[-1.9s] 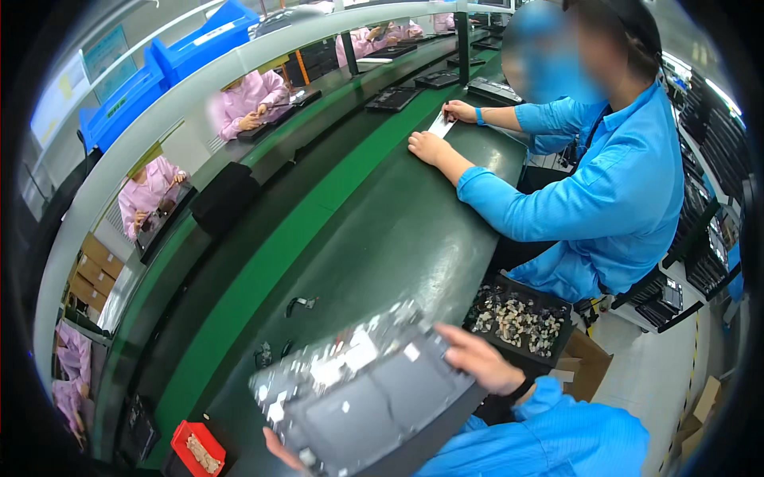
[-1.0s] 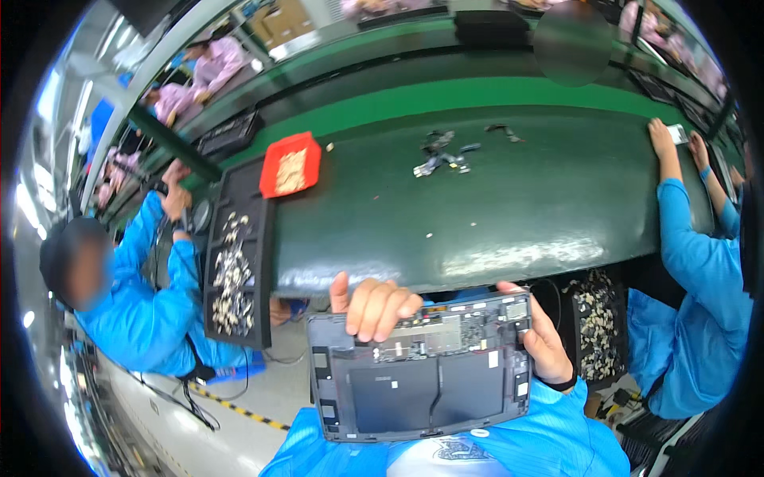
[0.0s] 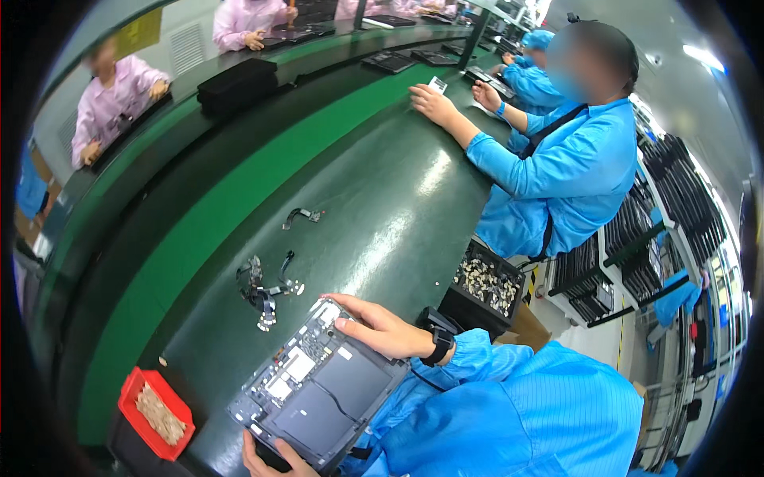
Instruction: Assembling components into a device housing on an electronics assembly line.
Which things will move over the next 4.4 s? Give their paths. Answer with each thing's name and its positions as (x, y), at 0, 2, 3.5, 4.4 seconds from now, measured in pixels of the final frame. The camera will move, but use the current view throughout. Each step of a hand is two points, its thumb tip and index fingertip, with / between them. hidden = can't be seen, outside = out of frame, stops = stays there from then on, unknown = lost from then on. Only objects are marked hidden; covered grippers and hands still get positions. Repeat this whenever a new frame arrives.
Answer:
open gray tablet housing with circuit board: (318, 388) (334, 368) stops
left hand: (280, 439)/(248, 432) (296, 411)/(276, 397) (186, 475)/(175, 474) outside
right hand: (337, 324)/(320, 299) (358, 145)/(349, 139) (344, 165)/(358, 188) (325, 181)/(339, 199)

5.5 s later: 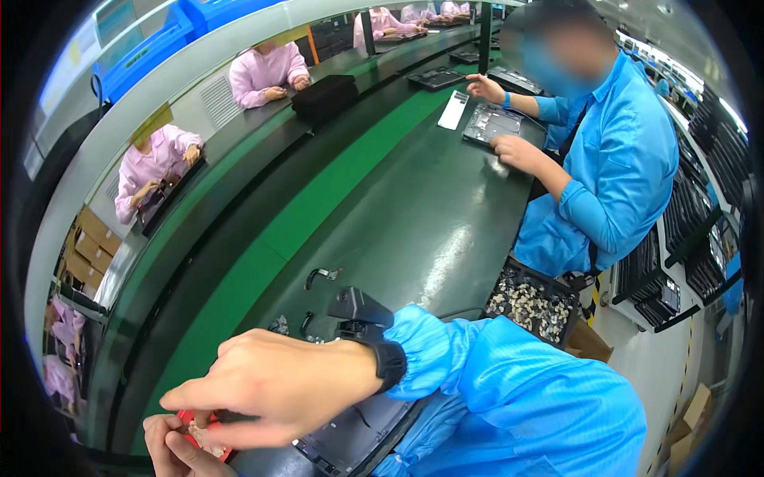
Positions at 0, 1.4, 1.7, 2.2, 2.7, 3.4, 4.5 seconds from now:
black flex cable: hidden (213, 386) (214, 382) (216, 375) (220, 340) (216, 359) (239, 350)
left hand: (167, 425)/(159, 408) (211, 385)/(198, 383) (218, 387)/(202, 392) (165, 406)/(157, 402) (177, 412)/(173, 410) (216, 374)/(196, 362) (176, 416)/(172, 415)
right hand: (213, 432)/(180, 413) (219, 389)/(209, 381) (222, 392)/(216, 388) (224, 368)/(214, 369) (222, 343)/(214, 343) (235, 362)/(219, 359) (261, 345)/(243, 347)

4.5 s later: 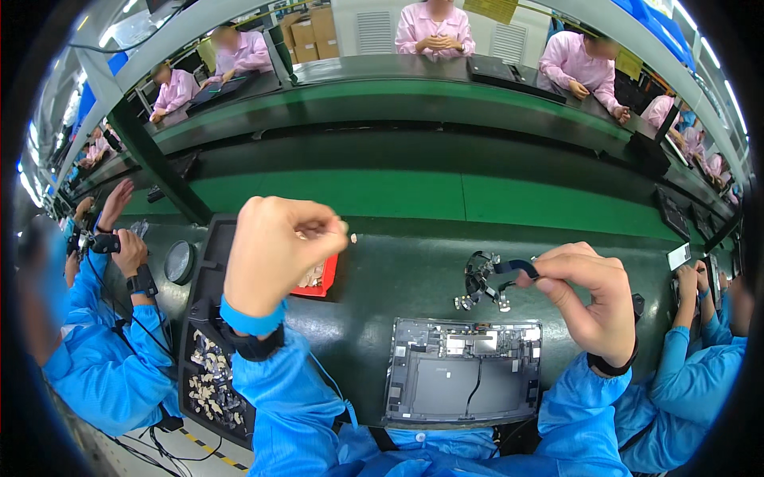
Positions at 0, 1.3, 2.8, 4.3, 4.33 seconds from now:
black flex cable: (516, 267) (471, 249) (509, 367) (501, 365) (501, 365)
left hand: (333, 232)/(327, 225) (477, 279)/(469, 294) (476, 375)/(495, 357) stops
right hand: (539, 285)/(531, 272) (483, 253)/(462, 242) (517, 357)/(518, 357) (509, 359)/(509, 361) (510, 359)/(509, 361)

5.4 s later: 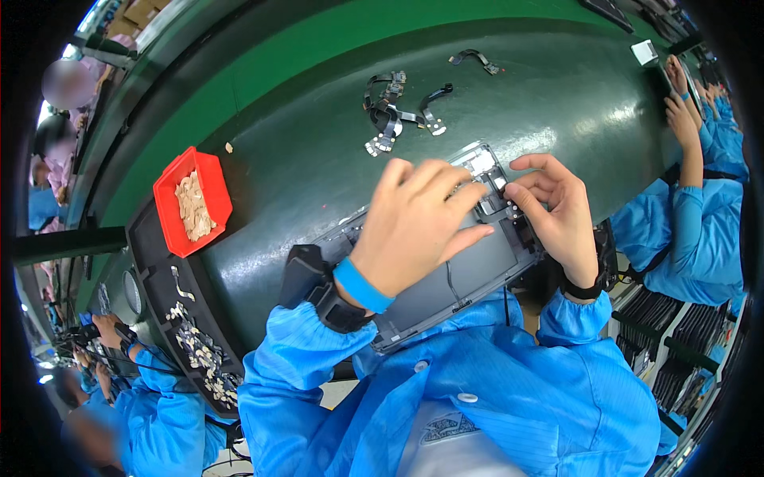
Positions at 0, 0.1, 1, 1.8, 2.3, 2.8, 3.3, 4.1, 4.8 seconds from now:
black flex cable: (499, 198) (504, 201) (499, 190) (495, 185) (487, 181) (489, 184) (502, 218) (501, 224) (501, 215)
left hand: (478, 233)/(474, 199) (498, 233)/(497, 205) (486, 205)/(491, 187) (483, 199)/(489, 177) (474, 209)/(492, 195) (482, 198)/(496, 177) (483, 212)/(502, 198) (499, 226)/(499, 201) (499, 231)/(497, 193)
right hand: (511, 187)/(511, 166) (513, 185)/(510, 167) (536, 174)/(532, 170) (502, 230)/(502, 218) (501, 244)/(498, 227) (512, 261)/(509, 246) (508, 252)/(509, 235) (511, 250)/(513, 241) (517, 238)/(516, 227)

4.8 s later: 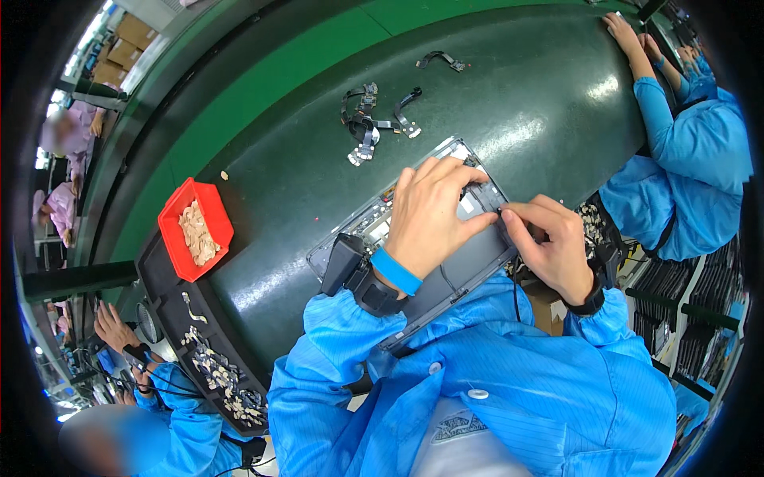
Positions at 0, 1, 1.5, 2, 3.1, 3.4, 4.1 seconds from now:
left hand: (488, 219)/(480, 182) (482, 216)/(487, 185) (493, 219)/(493, 204) (476, 203)/(477, 187) (481, 211)/(483, 198) (483, 211)/(483, 199) (487, 209)/(488, 194)
right hand: (506, 222)/(504, 213) (500, 213)/(500, 215) (504, 186)/(506, 206) (532, 136)/(514, 148) (535, 146)/(517, 158) stops

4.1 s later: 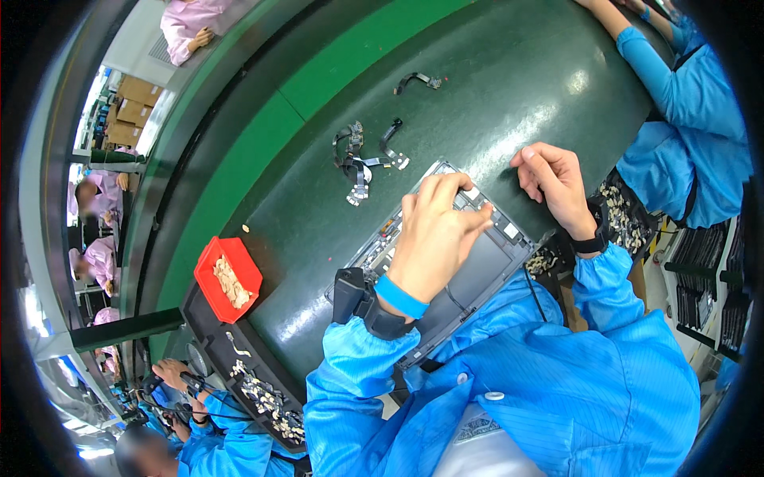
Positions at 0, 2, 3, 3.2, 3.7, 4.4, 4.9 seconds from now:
open gray tablet housing with circuit board: (436, 262) (420, 268) (419, 278) (418, 280) (318, 64) (246, 102) (246, 102)
left hand: (487, 228)/(486, 213) (494, 315)/(480, 267) (377, 322)/(361, 302) (375, 324)/(357, 303) (388, 336)/(381, 319) (397, 332)/(393, 322) (395, 338)/(390, 327)
right hand: (525, 152)/(512, 167) (492, 219)/(503, 196) (483, 233)/(476, 177) (478, 238)/(471, 182) outside/(372, 7) outside outside

